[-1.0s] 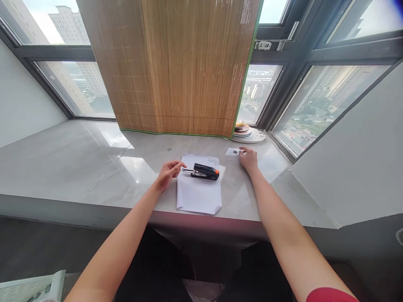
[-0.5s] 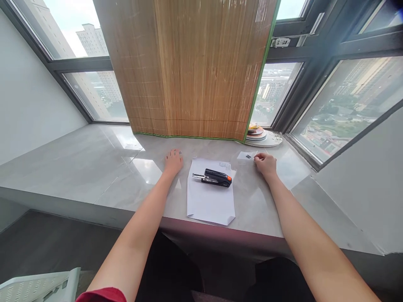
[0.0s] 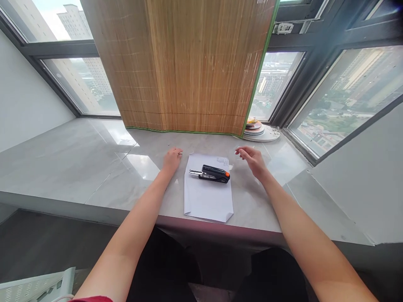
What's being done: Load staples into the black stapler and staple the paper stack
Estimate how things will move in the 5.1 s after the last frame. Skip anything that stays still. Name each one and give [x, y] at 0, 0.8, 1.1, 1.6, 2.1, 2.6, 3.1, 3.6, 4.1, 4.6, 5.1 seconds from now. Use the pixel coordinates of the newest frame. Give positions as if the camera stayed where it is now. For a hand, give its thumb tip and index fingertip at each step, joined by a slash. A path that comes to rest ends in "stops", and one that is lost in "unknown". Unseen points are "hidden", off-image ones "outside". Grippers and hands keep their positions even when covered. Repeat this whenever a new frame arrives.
black stapler with orange button: [215, 174] [218, 164] [218, 165] [218, 165] [222, 161] [215, 168] [209, 171] [210, 172] [217, 174] [158, 174] [158, 174]
white paper stack: [208, 188] [208, 188] [208, 188] [208, 188] [208, 188] [208, 188] [208, 188] [208, 188] [217, 190] [155, 189] [155, 189]
small strip of staples: hidden [195, 152] [200, 163] [199, 164] hidden hidden hidden hidden hidden hidden hidden
left hand: [179, 155]/[184, 152] [196, 153]/[198, 153] [201, 165]/[201, 163] [202, 167]/[202, 165] [201, 165]/[202, 163] [207, 169]/[202, 161] [175, 140]/[168, 151] stops
right hand: [239, 150]/[235, 152] [218, 167]/[215, 161] [218, 169]/[215, 163] [218, 169]/[215, 164] [222, 164]/[220, 158] [216, 171]/[212, 165] [210, 175]/[207, 167] [246, 147]/[247, 156] [220, 179]/[214, 172] [280, 154]/[288, 164] [270, 164]/[279, 169]

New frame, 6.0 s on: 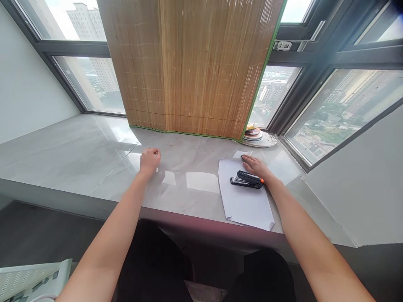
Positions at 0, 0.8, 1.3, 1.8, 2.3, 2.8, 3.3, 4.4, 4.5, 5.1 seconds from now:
black stapler with orange button: [247, 180] [247, 180] [247, 180] [247, 180] [247, 180] [172, 164] [217, 175] [226, 175] stops
white paper stack: [244, 194] [244, 194] [244, 194] [244, 194] [244, 194] [168, 177] [215, 189] [222, 189] stops
small strip of staples: [243, 157] [202, 150] [180, 146] stops
left hand: [161, 154]/[160, 155] [144, 163]/[138, 160] [143, 162]/[136, 160] [143, 162]/[136, 160] [143, 162]/[136, 159] [143, 161]/[136, 159] [142, 161]/[136, 159] [210, 185]/[209, 171] [209, 184]/[208, 171] [208, 182]/[206, 167]
right hand: [244, 163]/[240, 158] [190, 155]/[189, 149] [193, 151]/[193, 156] unknown

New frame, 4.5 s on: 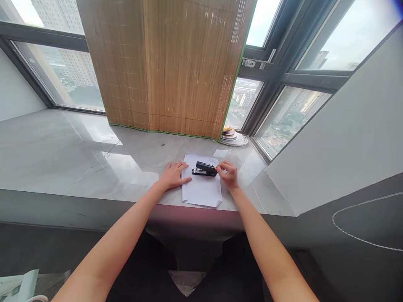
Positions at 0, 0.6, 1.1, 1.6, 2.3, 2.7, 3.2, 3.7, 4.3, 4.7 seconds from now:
black stapler with orange button: [205, 169] [204, 170] [204, 170] [201, 169] [174, 161] [189, 161] [200, 173] stops
small strip of staples: hidden hidden hidden hidden hidden [165, 163] [162, 164] [200, 152] [239, 139] hidden
left hand: [190, 179]/[189, 167] [189, 177]/[187, 164] [189, 177]/[187, 170] [188, 177]/[187, 170] [159, 152]/[168, 153] [157, 155]/[163, 153] [159, 152]/[162, 160] [159, 151]/[173, 157] [158, 154]/[154, 162] [160, 154]/[155, 162]
right hand: [218, 166]/[217, 172] [218, 162]/[222, 175] [216, 164]/[221, 175] [203, 173]/[202, 167] [181, 163]/[172, 163] [191, 163]/[188, 159] [196, 168]/[198, 164] [167, 164]/[164, 169] [236, 140]/[235, 142] [229, 155]/[227, 156]

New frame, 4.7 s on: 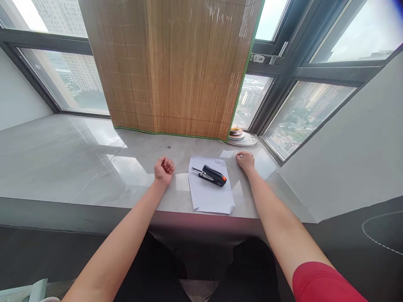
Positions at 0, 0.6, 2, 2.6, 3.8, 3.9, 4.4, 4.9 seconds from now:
small strip of staples: [169, 147] [169, 147] hidden [186, 164] [195, 170] [195, 170] [197, 170] hidden
left hand: [167, 158]/[162, 167] [170, 157]/[165, 167] [171, 155]/[174, 155] [190, 159]/[187, 157] [199, 172]/[199, 171] stops
right hand: [238, 157]/[236, 157] [229, 156]/[228, 155] [234, 163]/[237, 169] [233, 164]/[237, 169] [212, 180]/[211, 173] [212, 180]/[211, 173] [213, 179]/[213, 173] [216, 176]/[216, 172]

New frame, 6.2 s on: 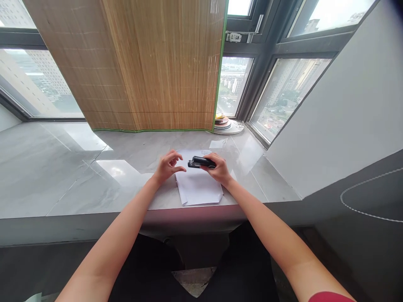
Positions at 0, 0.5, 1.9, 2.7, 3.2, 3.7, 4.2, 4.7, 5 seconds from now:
black stapler with orange button: [202, 163] [222, 152] [219, 152] [216, 152] [216, 152] [215, 153] [222, 150] [219, 146] [191, 163]
left hand: [188, 168]/[182, 162] [196, 153]/[197, 152] [206, 166]/[213, 161] [206, 166]/[213, 162] [206, 165]/[213, 162] [206, 165]/[213, 162] [205, 166]/[209, 157] [189, 138]/[188, 145] [162, 132]/[163, 145]
right hand: [201, 166]/[202, 161] [220, 152]/[223, 149] [214, 150]/[209, 146] [213, 150]/[206, 148] [212, 151]/[206, 149] [214, 154]/[207, 149] [221, 152]/[220, 147] [218, 149]/[220, 147] [192, 167]/[192, 165]

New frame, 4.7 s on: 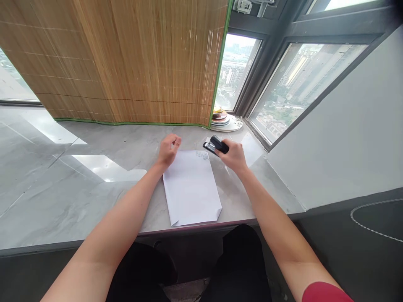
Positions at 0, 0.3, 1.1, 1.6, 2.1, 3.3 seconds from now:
black stapler with orange button: [217, 146] [183, 167] [187, 169] [184, 167] [231, 167] [230, 168]
white paper stack: [191, 188] [191, 188] [191, 188] [186, 187] [235, 182] [235, 183]
left hand: [182, 136]/[181, 145] [148, 128]/[148, 144] [150, 129]/[150, 144] [151, 130]/[152, 143] [154, 131]/[154, 143] [137, 151]/[138, 152]
right hand: [216, 150]/[219, 148] [185, 173]/[185, 170] [228, 149]/[233, 158] [184, 174]/[180, 166] [235, 170]/[229, 161] unknown

